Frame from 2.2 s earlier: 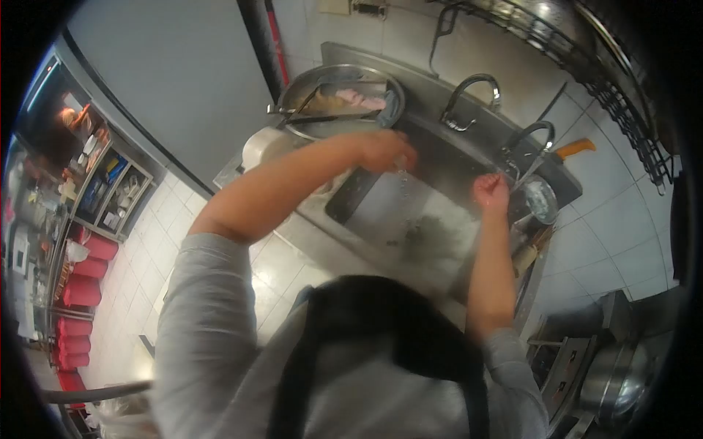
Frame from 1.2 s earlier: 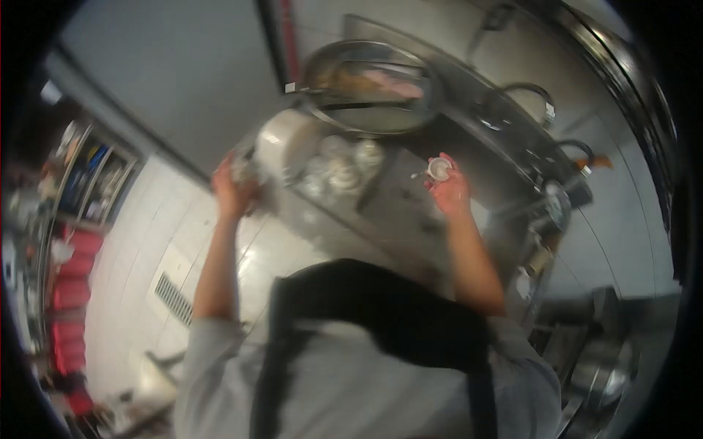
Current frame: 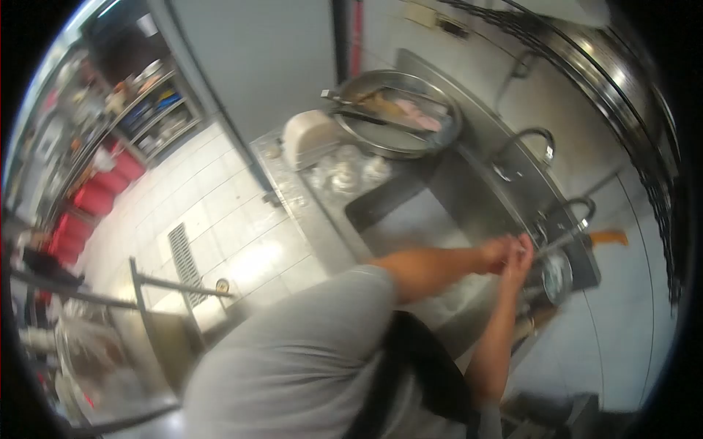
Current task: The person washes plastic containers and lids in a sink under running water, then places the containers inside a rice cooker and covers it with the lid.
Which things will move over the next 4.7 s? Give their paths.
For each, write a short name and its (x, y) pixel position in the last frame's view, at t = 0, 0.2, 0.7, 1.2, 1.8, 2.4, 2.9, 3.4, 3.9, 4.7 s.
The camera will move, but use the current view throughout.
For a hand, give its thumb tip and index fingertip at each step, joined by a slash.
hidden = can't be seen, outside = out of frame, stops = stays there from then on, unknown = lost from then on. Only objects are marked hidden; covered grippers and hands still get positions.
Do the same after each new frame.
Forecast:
left hand: (514, 234)/(523, 246) (527, 267)/(528, 252) (513, 243)/(521, 250) (507, 244)/(520, 258) (506, 269)/(529, 239) (511, 275)/(519, 254) (509, 275)/(516, 246) (510, 272)/(525, 240) (517, 273)/(518, 249) (514, 263)/(519, 235)
right hand: (514, 244)/(521, 235) (533, 255)/(526, 244) (525, 239)/(517, 241) (512, 274)/(510, 269) (505, 263)/(504, 255) (516, 259)/(519, 258) (514, 250)/(517, 248) (527, 262)/(529, 255) (516, 266)/(518, 259) (518, 257)/(522, 249)

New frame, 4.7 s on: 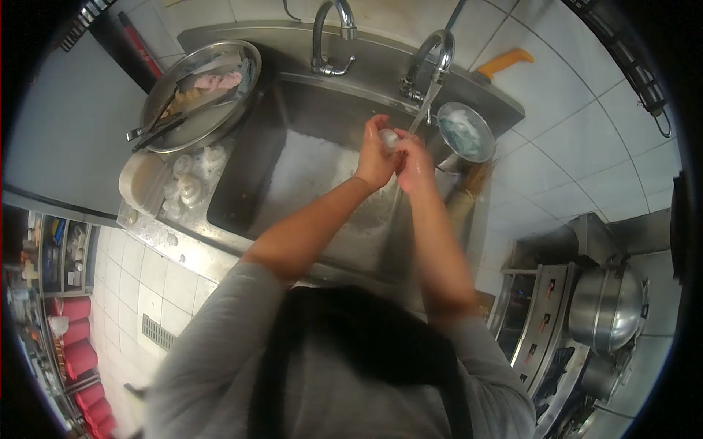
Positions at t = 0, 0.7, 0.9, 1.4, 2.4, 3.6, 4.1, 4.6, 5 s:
white plastic bottle cap: (389, 139) (394, 139) (396, 143) (397, 145) (388, 159) (216, 223) (136, 218) (127, 215) (130, 214)
wide white plastic bottle lid: (190, 190) (190, 190) (190, 190) (190, 190) (190, 190) (190, 190) (190, 191) (395, 156) (386, 163)
left hand: (400, 151)/(384, 120) (403, 151)/(391, 121) (402, 153)/(389, 120) (404, 161)/(387, 120) (374, 143)/(397, 153) (212, 242)/(201, 219) (137, 216)/(118, 208) (132, 211)/(107, 211) (181, 194)/(167, 176)
right hand: (398, 144)/(399, 131) (397, 143)/(395, 135) (403, 142)/(400, 136) (397, 147)/(398, 139) (402, 140)/(393, 137) (258, 178)/(250, 159) (185, 205)/(179, 177) (408, 154)/(393, 143) (397, 158)/(377, 151)

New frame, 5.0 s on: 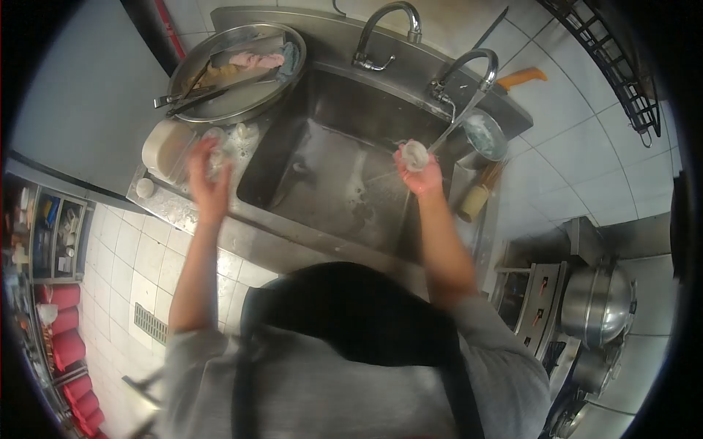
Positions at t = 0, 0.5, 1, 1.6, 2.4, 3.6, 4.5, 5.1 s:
wide white plastic bottle lid: (414, 156) (430, 143) (416, 140) (427, 143) (424, 158) (301, 179) (159, 197) (161, 197)
translucent plastic nozzle cap: (201, 182) (201, 182) (201, 182) (201, 182) (201, 182) (201, 182) (253, 159) (431, 152)
left hand: (228, 162)/(215, 141) (416, 122)/(440, 129) (408, 121)/(426, 128) (428, 122)/(432, 128) (429, 152)/(419, 109) (287, 204)/(288, 171) (190, 216)/(165, 198) (369, 182)/(369, 171)
right hand: (426, 151)/(409, 144) (446, 137)/(444, 123) (431, 124)/(427, 118) (444, 145)/(441, 140) (435, 151)/(420, 145) (324, 168)/(314, 150) (244, 173)/(243, 151) (418, 154)/(431, 142)

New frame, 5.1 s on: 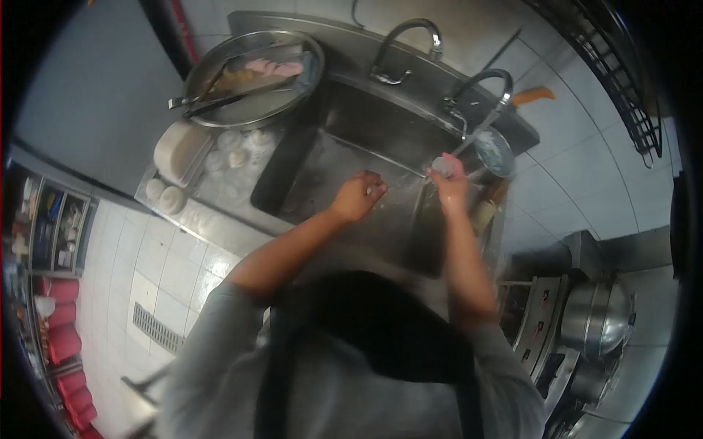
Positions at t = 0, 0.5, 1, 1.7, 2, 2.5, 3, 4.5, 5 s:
translucent plastic nozzle cap: (443, 167) (444, 173) (439, 167) (438, 165) (383, 170) (248, 190) (148, 157) hidden hidden
small cream nozzle cap: (238, 158) (238, 158) (238, 158) (238, 158) (238, 158) (238, 158) (230, 161) (452, 158) (436, 165)
left hand: (384, 195)/(383, 184) (452, 175)/(454, 162) (443, 157)/(445, 147) (431, 151)/(449, 160) (451, 178)/(461, 160) (243, 211)/(249, 186) (148, 162)/(141, 152) (455, 176)/(450, 140) (440, 179)/(435, 157)
right hand: (430, 169)/(443, 157) (450, 166)/(440, 160) (450, 166)/(443, 163) (444, 180)/(442, 174) (455, 157)/(443, 155) (268, 177)/(256, 162) (227, 165)/(223, 150) (447, 160)/(464, 137) (442, 159)/(439, 156)

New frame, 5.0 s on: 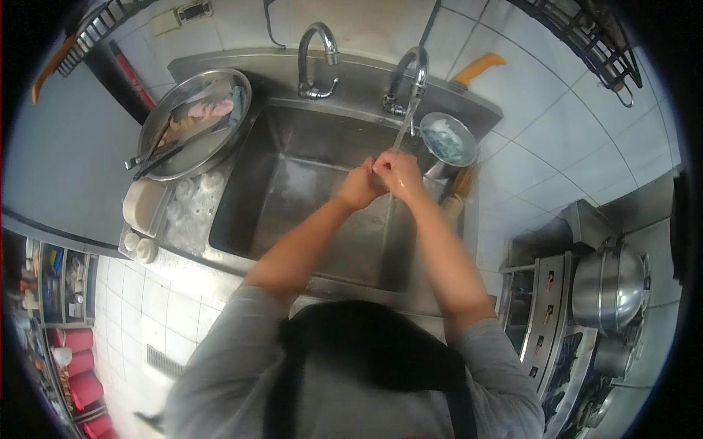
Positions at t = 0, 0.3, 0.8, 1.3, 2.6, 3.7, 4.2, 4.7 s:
small cream nozzle cap: (379, 171) (390, 174) (312, 196) (220, 229) hidden (125, 222) stops
small whitish nozzle cap: (212, 180) (212, 180) (212, 180) (212, 180) (385, 175) (388, 165) (172, 227) (120, 236)
left hand: (386, 185)/(377, 162) (375, 155)/(390, 170) (395, 170)/(402, 160) (218, 243)/(220, 220) (107, 208)/(93, 193) (380, 155)/(384, 153) (176, 239)/(167, 217) (119, 245)/(111, 233)
right hand: (381, 164)/(378, 162) (398, 169)/(393, 167) (407, 167)/(398, 163) (307, 180)/(295, 173) (376, 174)/(387, 162) (391, 142)/(385, 140) (246, 205)/(237, 188) (176, 230)/(169, 214)

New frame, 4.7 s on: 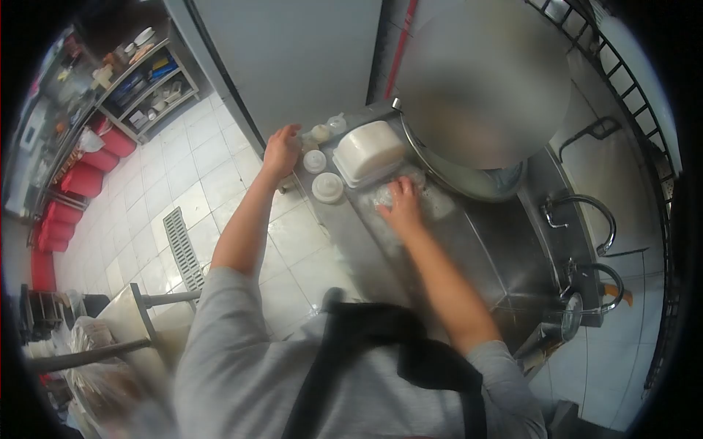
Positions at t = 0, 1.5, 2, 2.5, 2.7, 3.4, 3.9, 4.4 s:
wide translucent plastic lid: (383, 196) (551, 311) (539, 305) (545, 313) (540, 315) (423, 257) (344, 217) (352, 220)
translucent plastic bottle lid: (411, 177) (411, 177) (411, 177) (411, 177) (411, 177) (411, 177) (416, 197) (534, 298)
left hand: (294, 148)/(296, 129) (543, 327)/(560, 301) (545, 290)/(542, 304) (544, 295)/(548, 316) (548, 302)/(547, 315) (419, 272)/(430, 248) (348, 230)/(346, 203) (380, 247)/(386, 223)
right hand: (384, 207)/(391, 188) (547, 314)/(553, 312) (546, 320)/(546, 313) (547, 326)/(546, 320) (548, 320)/(546, 315) (478, 254)/(477, 242) (417, 211)/(411, 202) (543, 303)/(540, 290)

